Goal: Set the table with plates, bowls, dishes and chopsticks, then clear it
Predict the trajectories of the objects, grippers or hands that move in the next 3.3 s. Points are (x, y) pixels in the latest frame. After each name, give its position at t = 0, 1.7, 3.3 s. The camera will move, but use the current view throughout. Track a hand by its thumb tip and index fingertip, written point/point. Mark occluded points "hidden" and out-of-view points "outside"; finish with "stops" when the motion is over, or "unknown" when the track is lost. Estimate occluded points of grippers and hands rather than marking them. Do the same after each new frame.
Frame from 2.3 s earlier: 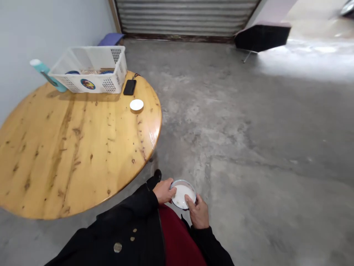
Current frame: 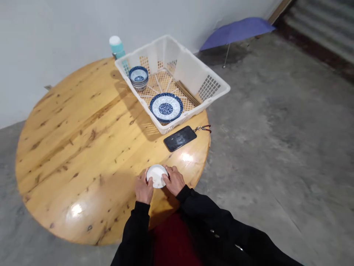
stack of small white dishes: (157, 176) (169, 196) (291, 160)
left hand: (150, 178)/(148, 169) (165, 196)/(162, 187) (297, 154)/(275, 152)
right hand: (164, 174)/(162, 166) (175, 194)/(174, 190) (288, 158)/(272, 158)

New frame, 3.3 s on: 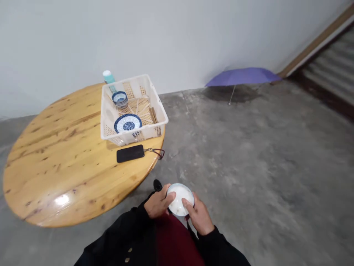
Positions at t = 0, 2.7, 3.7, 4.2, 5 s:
stack of small white dishes: (179, 199) (140, 101) (143, 104) stops
left hand: (175, 194)/(176, 189) (139, 99)/(138, 101) (107, 156)/(111, 156) (124, 181)/(126, 178) (160, 191)/(163, 188)
right hand: (182, 198)/(181, 196) (139, 98)/(141, 98) (183, 143)/(184, 143) (177, 157)/(178, 157) (197, 172)/(195, 172)

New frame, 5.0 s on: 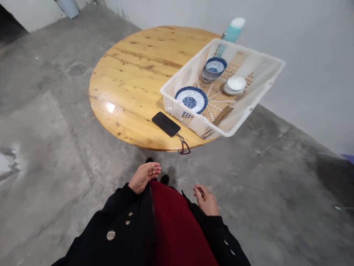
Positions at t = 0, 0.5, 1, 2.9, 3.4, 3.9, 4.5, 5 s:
blue and white patterned plate: (190, 101) (190, 101) (190, 101) hidden (204, 86) (109, 135) (73, 134) (72, 106)
left hand: (156, 164)/(160, 165) (129, 140)/(133, 141) (117, 113)/(123, 117) unknown
right hand: (195, 189)/(194, 187) (169, 167)/(169, 165) (147, 155)/(147, 153) unknown

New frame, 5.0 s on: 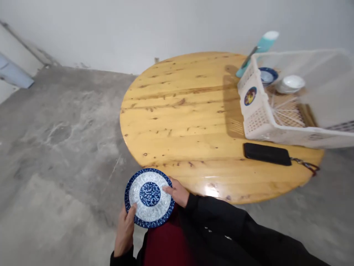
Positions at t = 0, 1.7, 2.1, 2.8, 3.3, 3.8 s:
blue and white patterned plate: (150, 196) (136, 119) (145, 117) (163, 102) (192, 98) (195, 97)
left hand: (137, 203)/(140, 198) (129, 111)/(135, 112) (142, 106)/(147, 110) (162, 93)/(165, 98) (189, 89)/(188, 91) (192, 89)/(192, 91)

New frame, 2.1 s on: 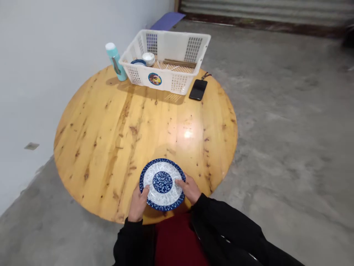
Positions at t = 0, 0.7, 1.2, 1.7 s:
blue and white patterned plate: (163, 183) (143, 155) (145, 124) (143, 121)
left hand: (149, 185)/(149, 179) (132, 153)/(135, 152) (135, 124)/(134, 125) (134, 122)/(134, 122)
right hand: (175, 181)/(173, 177) (156, 157)/(155, 155) (155, 127)/(155, 127) (153, 124)/(154, 125)

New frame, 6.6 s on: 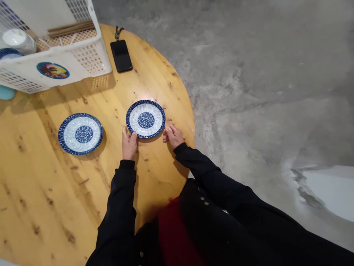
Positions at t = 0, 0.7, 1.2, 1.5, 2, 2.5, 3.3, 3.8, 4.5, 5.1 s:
blue and white patterned plate: (145, 120) (145, 123) (145, 123) (145, 121) (146, 121) (147, 122) (148, 122) (147, 126) stops
left hand: (135, 131)/(126, 125) (121, 175)/(122, 171) (120, 178)/(120, 172) (120, 175)/(120, 170) (121, 175)/(120, 169) (120, 175)/(120, 169) (120, 175)/(120, 169) (120, 177)/(121, 172) stops
right hand: (165, 127)/(163, 130) (168, 140)/(167, 140) (158, 127)/(159, 131) (159, 126)/(159, 129) (161, 128)/(160, 130) (161, 129)/(161, 129) (161, 129)/(162, 129) (160, 132)/(161, 132) stops

